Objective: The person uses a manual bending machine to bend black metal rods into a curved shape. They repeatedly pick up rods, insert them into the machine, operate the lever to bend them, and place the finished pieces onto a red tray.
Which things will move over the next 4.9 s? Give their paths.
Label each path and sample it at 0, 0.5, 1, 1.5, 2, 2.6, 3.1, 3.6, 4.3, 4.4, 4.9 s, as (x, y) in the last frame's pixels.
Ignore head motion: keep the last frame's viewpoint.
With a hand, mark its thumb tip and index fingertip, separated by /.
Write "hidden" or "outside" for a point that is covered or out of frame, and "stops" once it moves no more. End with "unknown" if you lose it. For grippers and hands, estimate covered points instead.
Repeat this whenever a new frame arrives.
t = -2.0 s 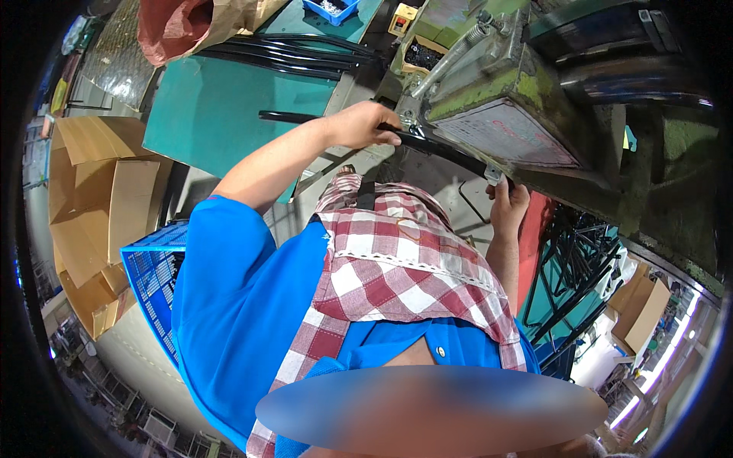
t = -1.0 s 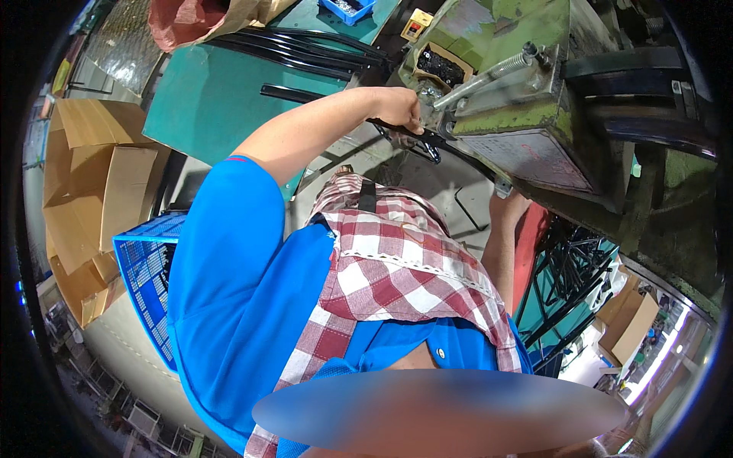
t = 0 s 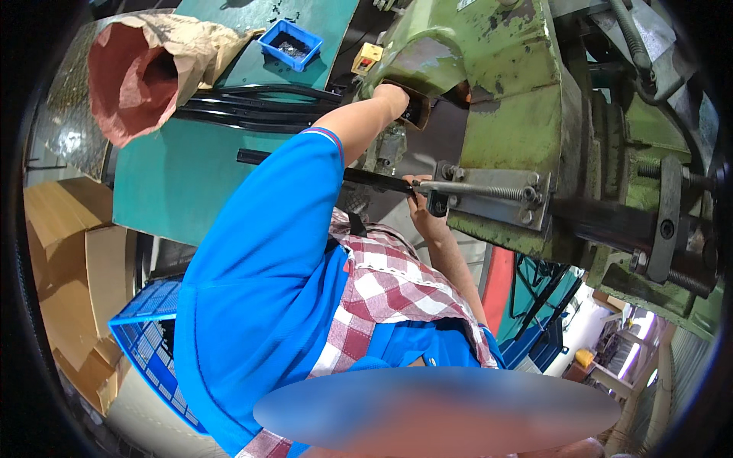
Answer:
black curved bar with hinged bent rod: (378, 181) (380, 192) (379, 176) (413, 198) (385, 168) (387, 168) (401, 174) (396, 172) (424, 178) (418, 177) (409, 211)
left hand: (399, 105)/(397, 106) (412, 107)/(410, 109) (409, 147)/(411, 141) (415, 180)/(408, 170) (393, 171)/(386, 160) (402, 179)/(375, 172) (409, 187)/(389, 182) (389, 195)/(382, 170) (414, 204)/(400, 192) (402, 199)/(385, 192) (376, 212)/(365, 208)
right hand: (415, 196)/(412, 183) (422, 204)/(422, 193) (422, 202)/(437, 179) (434, 209)/(437, 194) (399, 174)/(409, 160) (398, 176)/(401, 160) (424, 181)/(427, 167) (425, 184)/(432, 169) (466, 222)/(455, 223) (466, 237)/(451, 245) (518, 235)/(511, 218)

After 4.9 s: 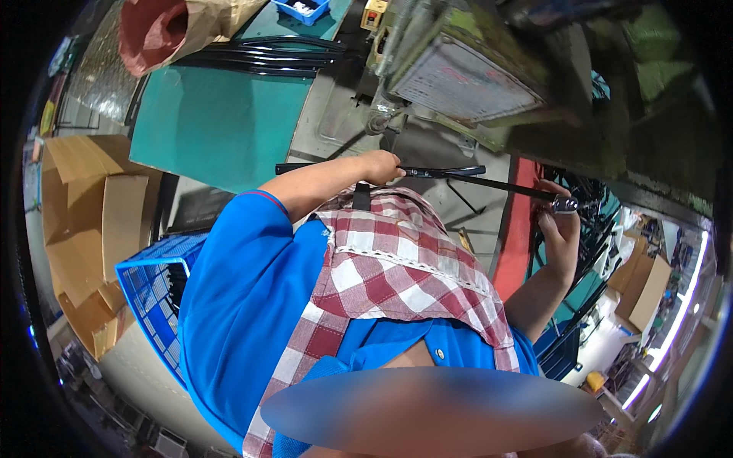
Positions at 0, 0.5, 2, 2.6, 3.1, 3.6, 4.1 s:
black curved bar with hinged bent rod: (435, 173) (418, 178) hidden (424, 208) (435, 210) (415, 208) (410, 211)
left hand: (403, 175)/(392, 171) (395, 104)/(389, 100) (407, 61)/(408, 63) (404, 54)/(404, 54) (370, 69)/(370, 67) (337, 82)/(334, 78) (337, 115)/(335, 111)
right hand: (551, 209)/(544, 190) (520, 186)/(519, 193) (444, 223)/(448, 222) (423, 241)/(425, 241) (420, 225)/(425, 225) (403, 232)/(409, 230) (376, 263)/(381, 262)

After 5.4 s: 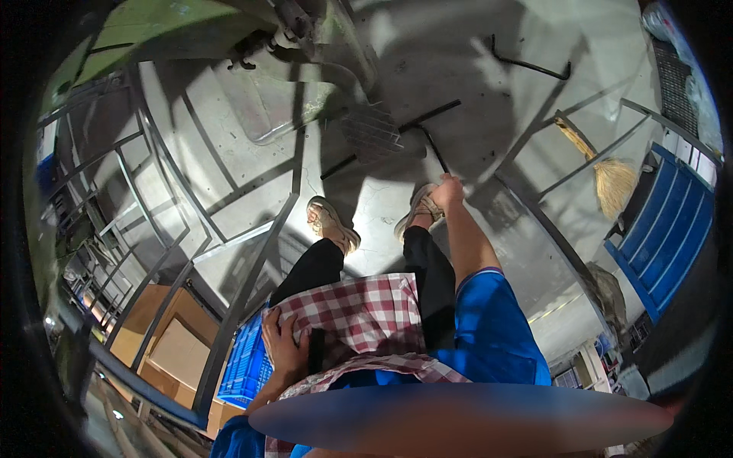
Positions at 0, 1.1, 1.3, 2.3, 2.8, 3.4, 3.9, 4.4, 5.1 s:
black curved bar with hinged bent rod: (419, 126) (438, 173) (449, 170) (575, 160) (563, 281) (446, 398) outside hidden (590, 321)
left hand: (305, 333)/(294, 316) (313, 338)/(306, 325) (316, 336)/(311, 324) (344, 354)/(342, 342) (398, 418)/(386, 406) (382, 453)/(359, 442) outside outside unknown
right hand: (434, 186)/(444, 177) (451, 224)/(453, 228) (456, 241)/(451, 250) (523, 294)/(511, 319) (467, 333)/(439, 342) (469, 323)/(455, 315) (454, 302)/(473, 261) (420, 322)/(403, 305) (473, 284)/(472, 295)

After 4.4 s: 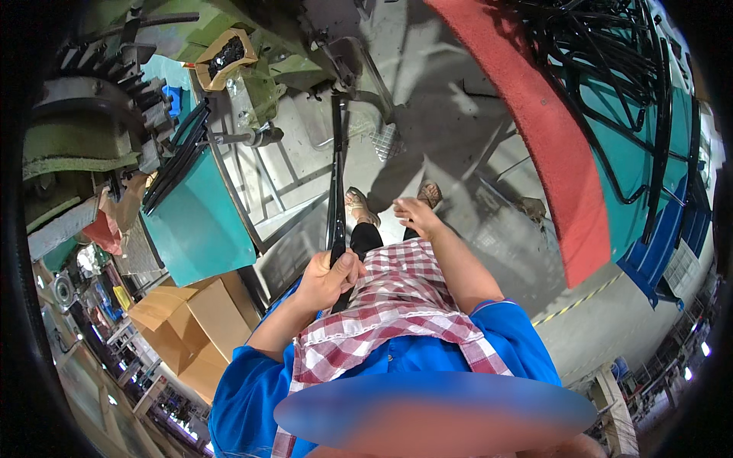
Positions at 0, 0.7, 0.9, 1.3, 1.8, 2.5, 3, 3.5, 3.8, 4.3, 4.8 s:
black curved bar with hinged bent rod: (339, 166) (443, 142) (479, 132) (472, 116) (433, 39) (439, 16) (424, 17) (419, 6) (426, 15) (452, 82) (442, 19)
left hand: (347, 252)/(348, 280) (332, 235)/(348, 238) (339, 226)/(335, 212) (346, 225)/(346, 217) (376, 205)/(371, 198) (377, 201)/(368, 196) (375, 201)/(365, 198) (374, 200)/(365, 198) (374, 203)/(364, 200) (377, 212)/(369, 208) (376, 211)/(369, 207)
right hand: (400, 200)/(396, 203) (433, 193)/(434, 202) (456, 181)/(456, 192) (450, 138)/(451, 147) (422, 67)/(424, 79) (420, 50)/(427, 56) (401, 30)/(402, 37) (396, 22)/(399, 28) (409, 41)/(414, 48) (443, 95)/(441, 102) (430, 29)/(438, 38)

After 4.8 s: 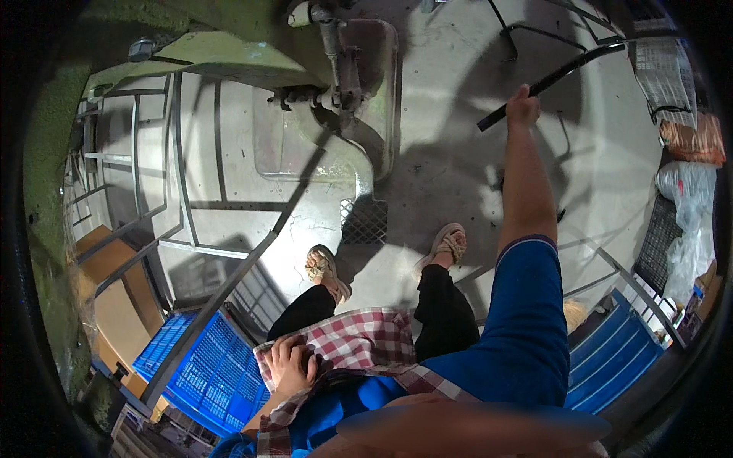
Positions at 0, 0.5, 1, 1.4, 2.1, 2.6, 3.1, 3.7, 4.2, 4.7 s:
black curved bar with hinged bent rod: (550, 80) (546, 191) (556, 79) (540, 122) (538, 57) (545, 135) (539, 71) (535, 162) (431, 46) (438, 101)
right hand: (525, 84)/(524, 101) (520, 189)/(511, 202) (528, 77)/(524, 93) (512, 150)/(513, 159) (508, 72)/(519, 83) (503, 171)/(504, 174) (516, 66)/(504, 81) (491, 201)/(489, 208) (431, 100)/(444, 100) (480, 168)/(488, 161)

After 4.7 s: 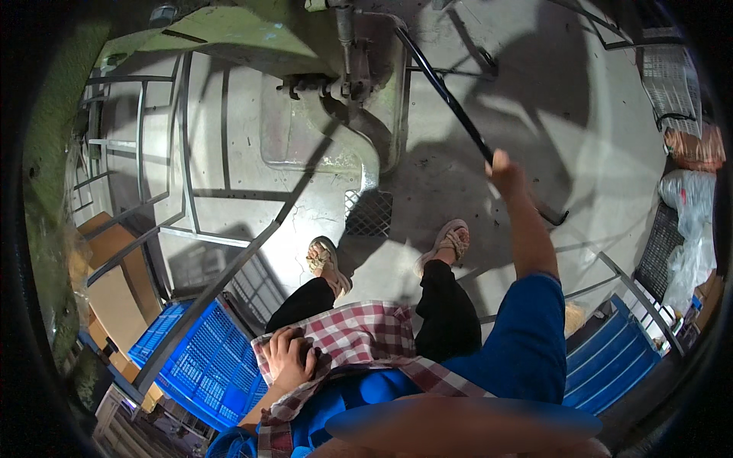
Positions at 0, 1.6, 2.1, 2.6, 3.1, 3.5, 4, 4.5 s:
black curved bar with hinged bent rod: (447, 96) (475, 114) (505, 152) (285, 228) (344, 228) (362, 230) (356, 234) (357, 236)
black bent metal rod: (543, 215) (543, 215) (543, 215) (543, 215) (527, 202) (505, 198) (458, 207) (476, 226)
black bent metal rod: (456, 72) (456, 72) (456, 72) (456, 72) (456, 72) (456, 72) (412, 147) (483, 104)
left hand: (313, 352)/(305, 342) (308, 363)/(299, 351) (312, 368)/(306, 355) (381, 310)/(375, 292) (367, 325)/(364, 308) (368, 334)/(370, 319) (358, 331)/(355, 322) (350, 344)/(347, 332)
right hand: (487, 165)/(496, 158) (447, 193)/(452, 194) (443, 269)/(455, 264) (382, 321)/(373, 304) (510, 194)/(519, 187) (469, 180)/(478, 177) (422, 185)/(429, 177) (451, 165)/(464, 155)

